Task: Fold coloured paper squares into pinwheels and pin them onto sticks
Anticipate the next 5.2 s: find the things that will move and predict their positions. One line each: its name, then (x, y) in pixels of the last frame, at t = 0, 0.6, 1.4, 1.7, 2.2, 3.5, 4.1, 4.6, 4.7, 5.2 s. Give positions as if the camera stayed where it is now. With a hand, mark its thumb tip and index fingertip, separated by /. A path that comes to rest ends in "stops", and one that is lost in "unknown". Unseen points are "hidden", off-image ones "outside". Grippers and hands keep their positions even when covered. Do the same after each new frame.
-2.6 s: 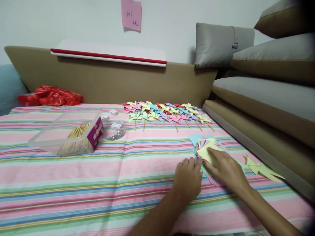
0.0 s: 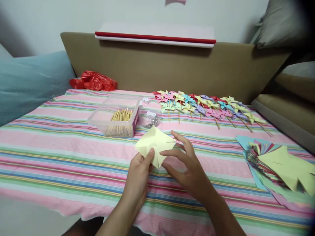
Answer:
yellow pinwheel paper: (156, 146) (163, 146) (164, 145) (166, 144) (171, 154) (172, 147) (172, 147) (159, 142) (157, 142) (164, 142)
left hand: (156, 146)/(159, 142) (165, 152)/(168, 159) (167, 153)/(167, 155) (167, 154)/(165, 149) (169, 160)/(166, 145) (173, 151)/(172, 154) (171, 150)/(171, 153) (160, 145)/(160, 148) (157, 143)/(158, 145) (166, 148)/(166, 155)
right hand: (166, 163)/(160, 157) (169, 152)/(169, 152) (169, 152)/(171, 155) (175, 148)/(179, 136) (172, 156)/(167, 150) (177, 148)/(171, 143) (176, 149)/(170, 143) (178, 151)/(186, 132) (171, 157)/(176, 141) (173, 153)/(171, 154)

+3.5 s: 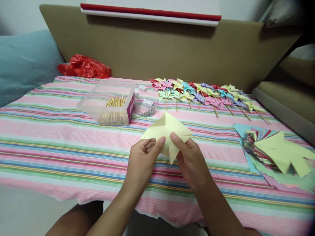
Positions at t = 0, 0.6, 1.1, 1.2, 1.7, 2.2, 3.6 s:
yellow pinwheel paper: (167, 134) (167, 133) (153, 128) (151, 128) (159, 128) (165, 130) (167, 131)
left hand: (167, 137)/(167, 140) (165, 135)/(166, 140) (154, 131)/(154, 134) (151, 129)/(152, 132) (160, 134)/(160, 141) (166, 137)/(165, 142) (165, 138)/(161, 145)
right hand: (172, 134)/(166, 129) (171, 135)/(165, 129) (173, 136)/(182, 118) (165, 143)/(171, 127) (168, 139)/(166, 140) (167, 137)/(169, 140) (175, 135)/(168, 131)

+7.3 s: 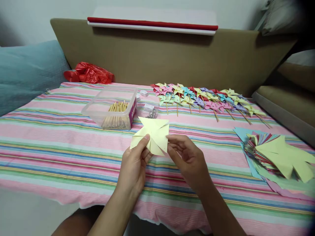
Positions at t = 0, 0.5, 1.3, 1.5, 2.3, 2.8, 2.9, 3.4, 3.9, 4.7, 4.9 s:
yellow pinwheel paper: (153, 135) (158, 135) (165, 137) (165, 137) (162, 135) (165, 142) (167, 145) (168, 151) (175, 140) (175, 138) (170, 139)
left hand: (149, 135)/(149, 132) (158, 139)/(156, 142) (164, 144)/(162, 147) (165, 143)/(163, 144) (160, 139)/(158, 136) (164, 145)/(159, 150) (167, 149)/(157, 158) (169, 153)/(165, 156) (163, 145)/(164, 136) (174, 147)/(170, 139) (169, 144)/(168, 142)
right hand: (168, 147)/(167, 138) (168, 145)/(167, 144) (169, 142)/(170, 142) (168, 142)/(169, 144) (166, 146)/(171, 141) (183, 136)/(184, 129) (175, 144)/(173, 138) (169, 150)/(165, 146) (176, 139)/(171, 137) (177, 138)/(171, 136) (172, 140)/(166, 139)

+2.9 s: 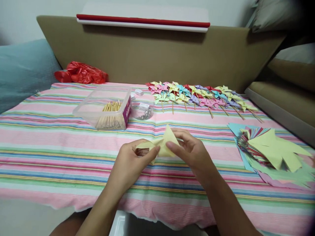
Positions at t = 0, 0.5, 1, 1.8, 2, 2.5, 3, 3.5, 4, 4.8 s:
yellow pinwheel paper: (161, 144) (163, 149) (169, 138) (169, 136) (164, 137) (154, 138) (156, 138) (159, 139) (159, 138) (159, 134)
left hand: (161, 147)/(152, 156) (163, 151)/(160, 154) (157, 143)/(158, 134) (169, 145)/(165, 137) (164, 142)/(162, 141) (153, 137)/(155, 140) (155, 138)/(156, 140) (159, 140)/(158, 143) (159, 139)/(158, 143) (154, 141)/(156, 141)
right hand: (169, 142)/(168, 137) (163, 149)/(160, 144) (170, 137)/(165, 135) (171, 136)/(165, 134) (166, 139)/(161, 137) (165, 141)/(174, 126) (166, 144)/(162, 131) (170, 142)/(170, 128) (170, 142)/(167, 133) (171, 140)/(168, 132)

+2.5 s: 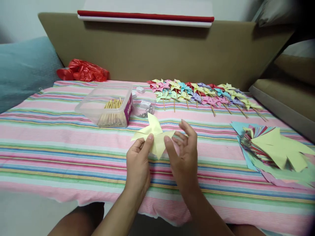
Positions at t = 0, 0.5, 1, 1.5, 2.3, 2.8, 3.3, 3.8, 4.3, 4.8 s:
yellow pinwheel paper: (155, 136) (157, 135) (160, 136) (160, 135) (160, 132) (161, 135) (162, 133) (148, 133) (152, 133) (159, 135)
left hand: (154, 134)/(156, 137) (156, 136)/(157, 137) (160, 137)/(159, 141) (160, 136)/(159, 140) (154, 139)/(157, 138) (154, 143)/(160, 137) (154, 143)/(159, 136) (149, 131)/(149, 131) (155, 134)/(153, 137) (161, 139)/(158, 140)
right hand: (166, 138)/(175, 123) (167, 141)/(163, 128) (171, 140)/(171, 126) (171, 140)/(168, 130) (172, 137)/(169, 130) (168, 138)/(167, 130) (165, 140)/(164, 131) (162, 147)/(156, 142) (164, 141)/(162, 143) (165, 139)/(165, 141)

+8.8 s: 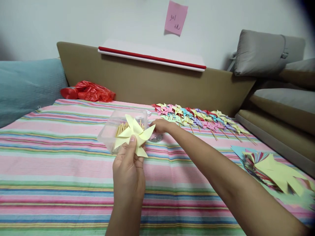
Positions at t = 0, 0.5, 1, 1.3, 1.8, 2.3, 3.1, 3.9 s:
yellow pinwheel paper: (134, 136) (136, 136) (139, 134) (148, 133) (184, 137) (192, 143) (201, 147) (205, 154)
left hand: (134, 136)/(134, 131) (135, 135)/(136, 133) (139, 134)/(139, 130) (148, 133)/(147, 130) (186, 137)/(185, 135) (195, 144)/(191, 144) (207, 149)/(198, 150) (210, 156)/(205, 159)

